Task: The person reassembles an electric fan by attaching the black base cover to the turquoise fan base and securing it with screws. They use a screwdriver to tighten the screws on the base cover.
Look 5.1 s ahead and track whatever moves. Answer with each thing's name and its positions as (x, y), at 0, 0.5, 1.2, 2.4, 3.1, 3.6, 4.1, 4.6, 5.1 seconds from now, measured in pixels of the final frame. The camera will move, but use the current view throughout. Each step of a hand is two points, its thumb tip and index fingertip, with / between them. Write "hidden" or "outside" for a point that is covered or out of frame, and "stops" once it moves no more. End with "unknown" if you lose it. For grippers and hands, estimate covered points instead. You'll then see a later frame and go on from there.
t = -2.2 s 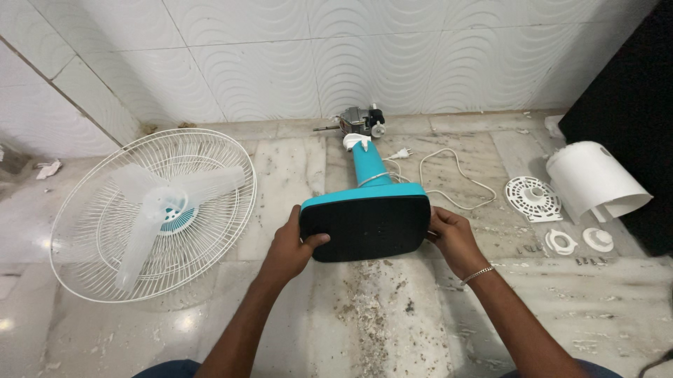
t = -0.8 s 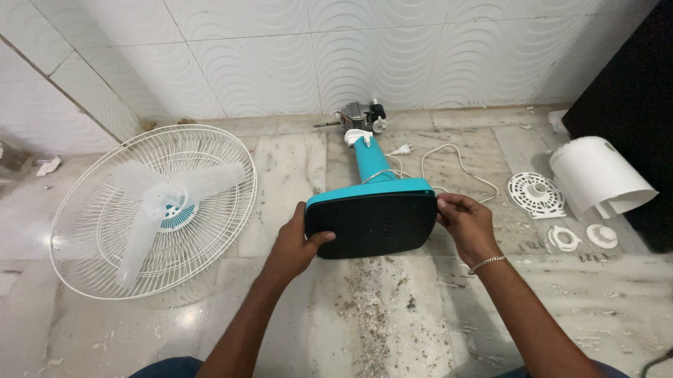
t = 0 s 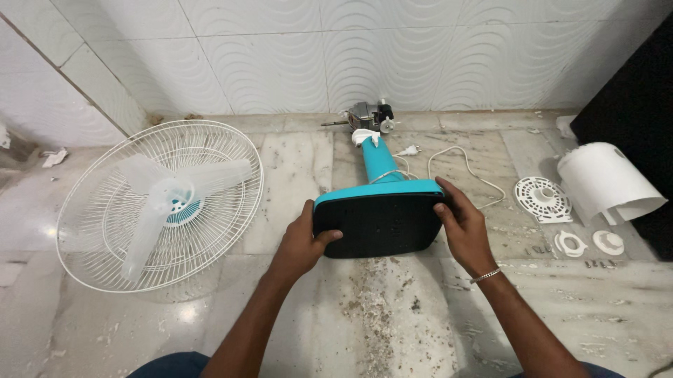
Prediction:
left hand: (343, 233)/(323, 211) (345, 234)/(324, 211) (331, 230)/(360, 190) (331, 230)/(356, 190) stops
right hand: (437, 205)/(439, 180) (438, 200)/(440, 187) (428, 206)/(431, 188) (404, 243)/(424, 207) (402, 244)/(430, 210) (376, 252)/(425, 214) (416, 232)/(424, 210) (440, 202)/(426, 193) (436, 206)/(432, 188)

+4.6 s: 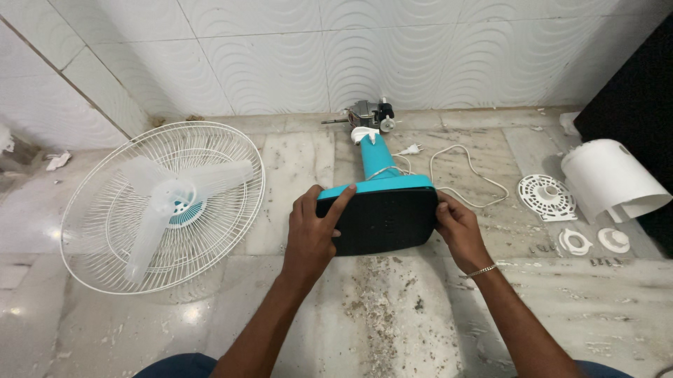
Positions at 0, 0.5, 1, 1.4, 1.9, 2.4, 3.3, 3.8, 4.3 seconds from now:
black base cover: (377, 220) (376, 221) (378, 222) (374, 222) (378, 216) (369, 220) (380, 225) (401, 221) (404, 219)
left hand: (332, 231)/(351, 188) (330, 230)/(350, 188) (341, 233)/(337, 185) (339, 226)/(314, 193) (347, 214)/(322, 185) (362, 200)/(352, 164) (390, 207)/(381, 167) (369, 212)/(356, 187) (373, 204)/(356, 188)
right hand: (440, 201)/(426, 192) (436, 205)/(432, 187) (438, 199)/(437, 192) (435, 204)/(435, 197) (435, 216)/(432, 203) (399, 256)/(408, 243) (421, 193)/(408, 167) (451, 190)/(447, 170) (452, 189)/(448, 170)

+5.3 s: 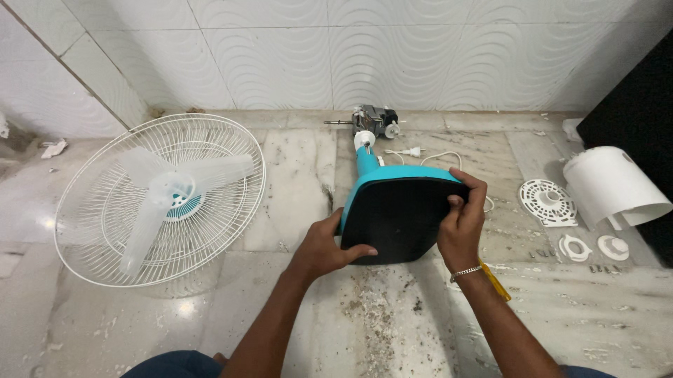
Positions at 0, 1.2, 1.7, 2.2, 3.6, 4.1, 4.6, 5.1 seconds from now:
turquoise fan base with motor: (373, 169) (361, 112) (363, 123) (375, 138) (371, 169) (379, 170) stops
black base cover: (400, 218) (384, 177) (385, 187) (391, 198) (385, 216) (380, 220) stops
left hand: (375, 255)/(358, 213) (368, 215)/(354, 194) (368, 221)/(353, 199) (372, 232)/(357, 203) (371, 236)/(340, 186) (411, 214)/(401, 150) (409, 210)/(394, 163) (409, 210)/(390, 164)
right hand: (456, 195)/(455, 174) (412, 234)/(408, 214) (443, 209)/(400, 218) (466, 204)/(425, 204) (399, 229)/(427, 187) (396, 230)/(422, 202) (397, 239)/(425, 195) (555, 246)/(561, 248)

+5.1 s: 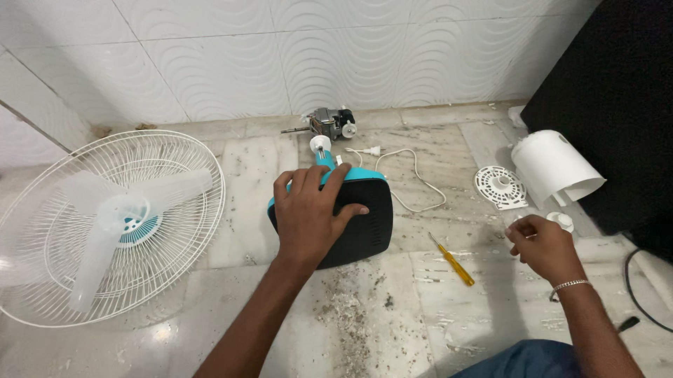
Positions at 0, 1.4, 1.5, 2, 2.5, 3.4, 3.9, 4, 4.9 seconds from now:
small silver screw: hidden (430, 191) (420, 183) (375, 197) (374, 194) stops
right hand: (508, 230)/(514, 231) (436, 194)/(442, 189) (427, 184)/(431, 179) (381, 204)/(382, 189) (381, 198)/(381, 187) (374, 194)/(383, 201) (401, 183)/(399, 194) (414, 182)/(412, 193) (447, 263)/(453, 250)

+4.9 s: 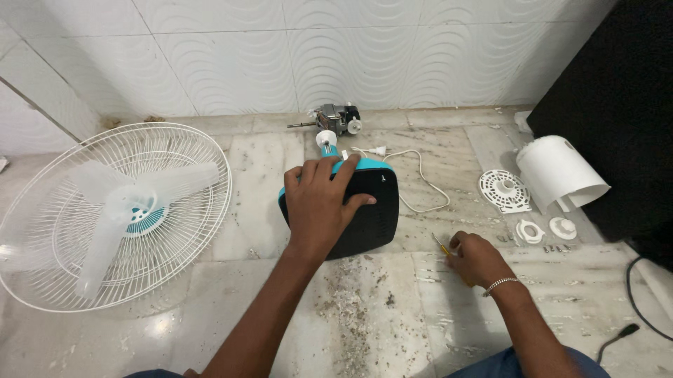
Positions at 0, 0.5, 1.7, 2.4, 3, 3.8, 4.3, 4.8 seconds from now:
yellow-handled screwdriver: (450, 256) (445, 204) (421, 213) (419, 214) (406, 203) (433, 207) (423, 212) (412, 209)
right hand: (448, 261)/(454, 248) (439, 210)/(445, 202) (407, 211)/(410, 196) (402, 211)/(407, 196) (409, 199)/(392, 203) (413, 201)/(418, 187) (402, 205)/(406, 189) (397, 204)/(400, 190)

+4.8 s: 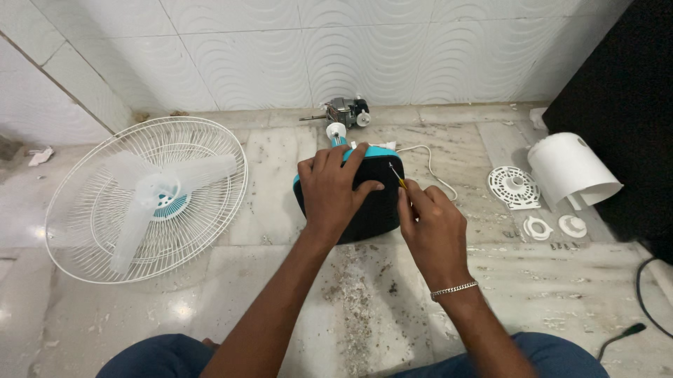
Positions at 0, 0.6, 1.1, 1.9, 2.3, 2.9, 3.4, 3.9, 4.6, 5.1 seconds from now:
yellow-handled screwdriver: (407, 193) (410, 193) (427, 195) (418, 199) (409, 191) (431, 195) (417, 199) stops
right hand: (401, 194)/(404, 180) (422, 188)/(403, 189) (415, 189)/(416, 183) (408, 192)/(413, 186) (408, 195)/(404, 200) (420, 189)/(423, 182) (408, 195)/(413, 186) (409, 195)/(414, 184) (403, 196)/(408, 187) (421, 190)/(404, 198)

